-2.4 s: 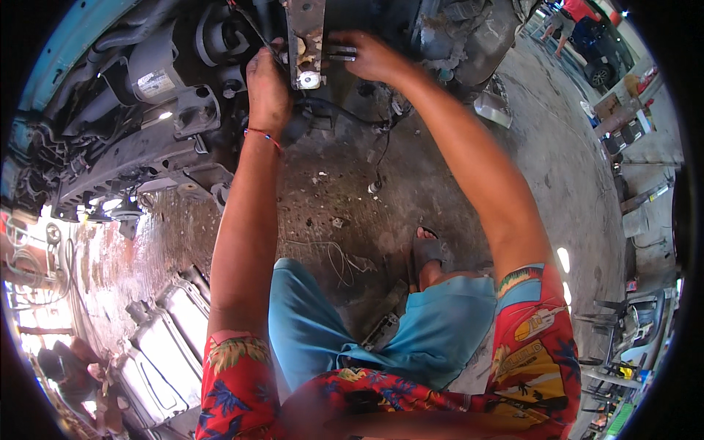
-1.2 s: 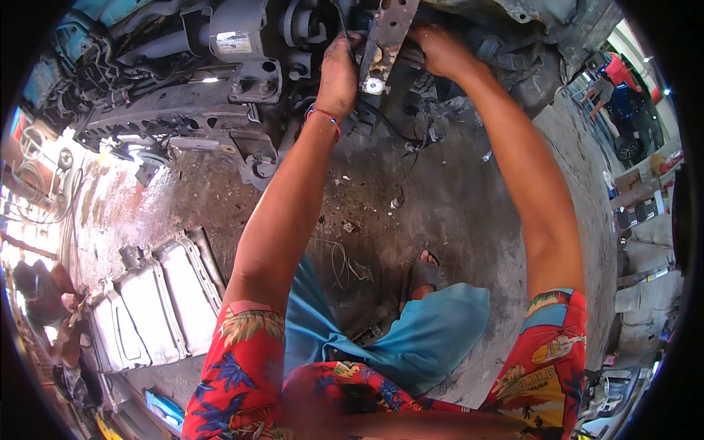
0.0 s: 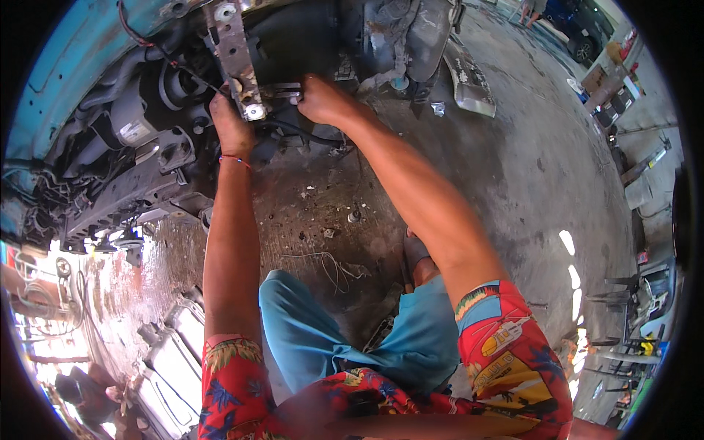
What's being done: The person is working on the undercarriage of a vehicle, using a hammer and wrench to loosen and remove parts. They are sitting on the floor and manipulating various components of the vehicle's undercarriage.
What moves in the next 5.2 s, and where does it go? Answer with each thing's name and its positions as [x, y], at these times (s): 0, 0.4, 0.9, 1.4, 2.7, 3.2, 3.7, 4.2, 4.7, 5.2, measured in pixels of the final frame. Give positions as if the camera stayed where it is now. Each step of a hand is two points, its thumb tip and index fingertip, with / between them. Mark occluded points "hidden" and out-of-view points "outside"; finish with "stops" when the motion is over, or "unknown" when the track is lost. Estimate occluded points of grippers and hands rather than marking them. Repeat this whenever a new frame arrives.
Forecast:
large rusty pipe wrench: [284, 91] [291, 93] [301, 88] [333, 78] hidden hidden hidden hidden [315, 69] [292, 51]
left hand: [231, 86]/[248, 79] [228, 85]/[257, 75] [232, 82]/[266, 75] [250, 80]/[273, 71] [243, 57]/[258, 51] [228, 59]/[244, 62] [234, 55]/[252, 55] [232, 53]/[249, 56] [223, 59]/[256, 51] [215, 62]/[245, 50]
right hand: [292, 97]/[288, 91] [305, 102]/[310, 94] [318, 98]/[318, 88] [325, 90]/[330, 77] [311, 76]/[302, 66] [307, 54]/[293, 45] [298, 47]/[286, 34] [295, 45]/[284, 37] [291, 59]/[284, 51] [287, 60]/[277, 55]

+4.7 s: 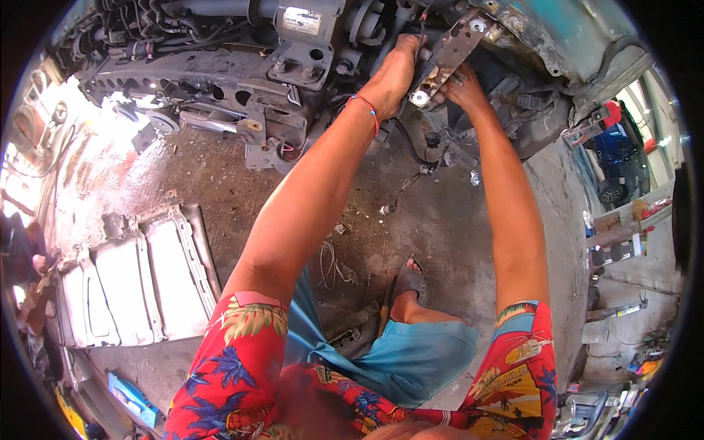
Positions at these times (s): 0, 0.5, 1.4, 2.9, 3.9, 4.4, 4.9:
large rusty pipe wrench: [442, 95] [443, 71] [452, 76] [506, 133] [504, 248] [522, 245] [501, 197]
thin black wire with red end: [424, 20] [424, 20] [424, 20] [439, 26] hidden hidden hidden
left hand: [412, 38]/[433, 53] [406, 35]/[425, 44] [414, 32]/[436, 47] [423, 74]/[423, 72] [416, 94]/[412, 48] [396, 84]/[382, 54] [421, 20]/[409, 16]
right hand: [432, 74]/[428, 63] [436, 74]/[429, 64] [449, 69]/[438, 51] [492, 114]/[491, 111] [502, 226]/[487, 226] [508, 247]/[504, 231] [509, 208]/[497, 186]

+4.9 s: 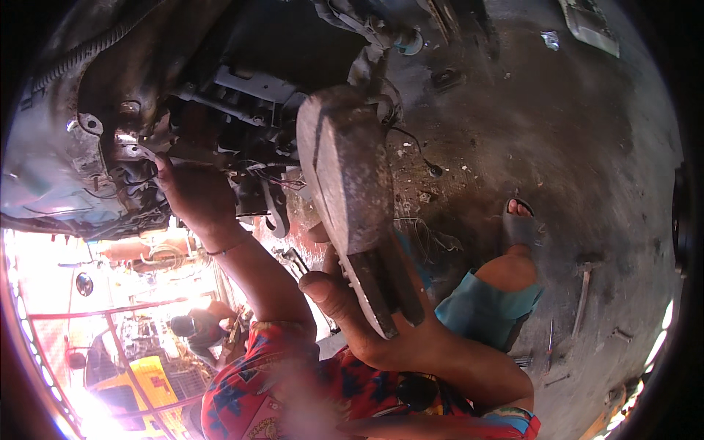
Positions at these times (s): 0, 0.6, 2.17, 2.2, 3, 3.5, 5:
large rusty pipe wrench: [363, 225] [337, 206] [295, 137] [307, 131] [342, 152] [364, 132] [516, 427]
left hand: [157, 162]/[171, 128] [191, 129]/[192, 94] [154, 158]/[172, 101] [154, 159]/[177, 97] [204, 121]/[211, 123] [232, 119]/[212, 116] [219, 195]/[212, 146]
right hand: [306, 289]/[318, 232] [317, 226]/[322, 207] [287, 155]/[302, 127] [296, 144]/[312, 119] [331, 162]/[338, 150] [353, 130]/[362, 129] [529, 415]/[532, 415]

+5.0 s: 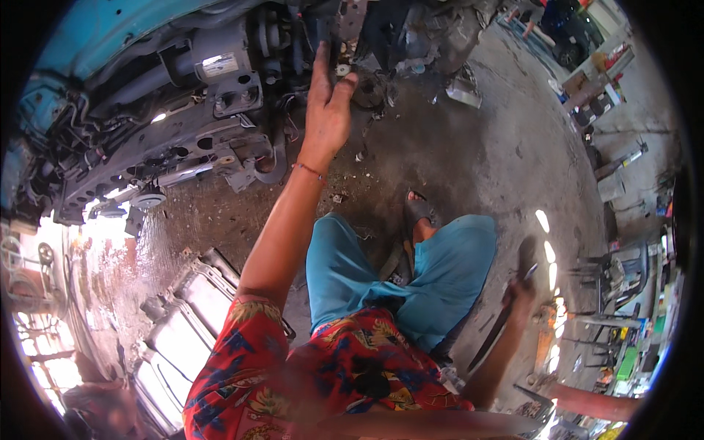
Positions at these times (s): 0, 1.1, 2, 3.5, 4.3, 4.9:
large rusty pipe wrench: [515, 295] [475, 302] [514, 250] [327, 92] [323, 91] [334, 88]
thin black wire with red end: [301, 20] [301, 20] [301, 20] [272, 32] [267, 36] [274, 33]
left hand: [350, 75]/[327, 48] [318, 21]/[343, 19] [296, 86]/[285, 66] [276, 136]/[255, 132] [270, 153]/[255, 145] [276, 155]/[260, 139]
right hand: [516, 279]/[517, 280] [476, 290]/[476, 288] [508, 252]/[505, 244] [360, 125]/[322, 98] [361, 120]/[326, 92] [373, 119]/[339, 89]

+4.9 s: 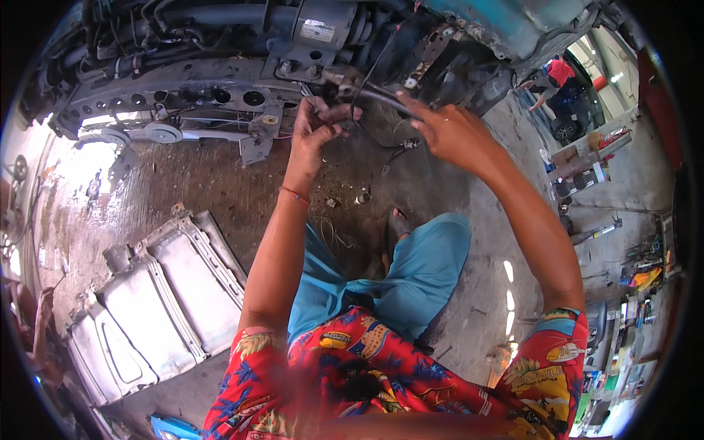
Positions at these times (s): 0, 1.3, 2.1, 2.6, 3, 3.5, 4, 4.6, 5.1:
large rusty pipe wrench: [380, 96] hidden [448, 319] [441, 314] [439, 298] [445, 307] stops
metal locking pliers: hidden hidden hidden [417, 335] [417, 335] [417, 335] [408, 339] [529, 248] [445, 141]
left hand: [336, 126]/[324, 108] [420, 45]/[407, 39] unknown
right hand: [425, 126]/[407, 94] [402, 350]/[409, 343] [415, 295]/[425, 285] [429, 328]/[435, 319] [427, 338]/[431, 330] [354, 378]/[352, 374] [403, 331]/[421, 336] [517, 240]/[534, 239] [442, 179]/[459, 154]

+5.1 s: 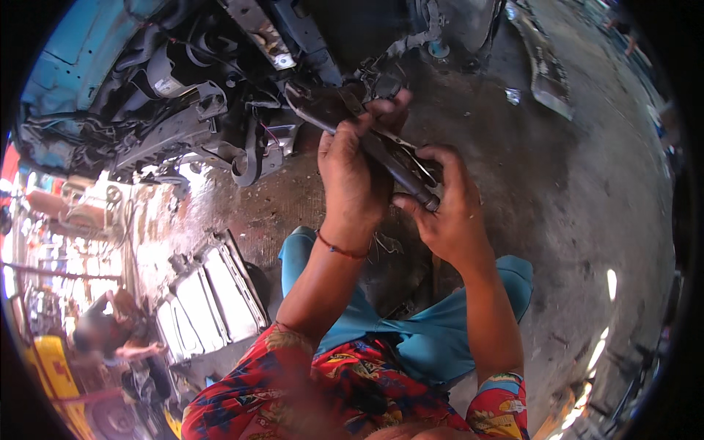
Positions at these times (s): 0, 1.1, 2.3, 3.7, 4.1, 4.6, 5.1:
metal locking pliers: [357, 134] [379, 141] [380, 47] [387, 59] [384, 45] [377, 37] [375, 50]
left hand: [357, 116]/[379, 103] [376, 152]/[352, 126] [351, 29]/[353, 40] [343, 46]/[343, 44] [347, 28]/[348, 35] [341, 23]/[349, 27] [344, 36]/[343, 35]
right hand: [392, 199]/[425, 143] [421, 164]/[405, 149] [455, 76]/[391, 87] [439, 79]/[381, 105] [446, 48]/[387, 77] [440, 15]/[389, 31] [416, 36]/[391, 35]

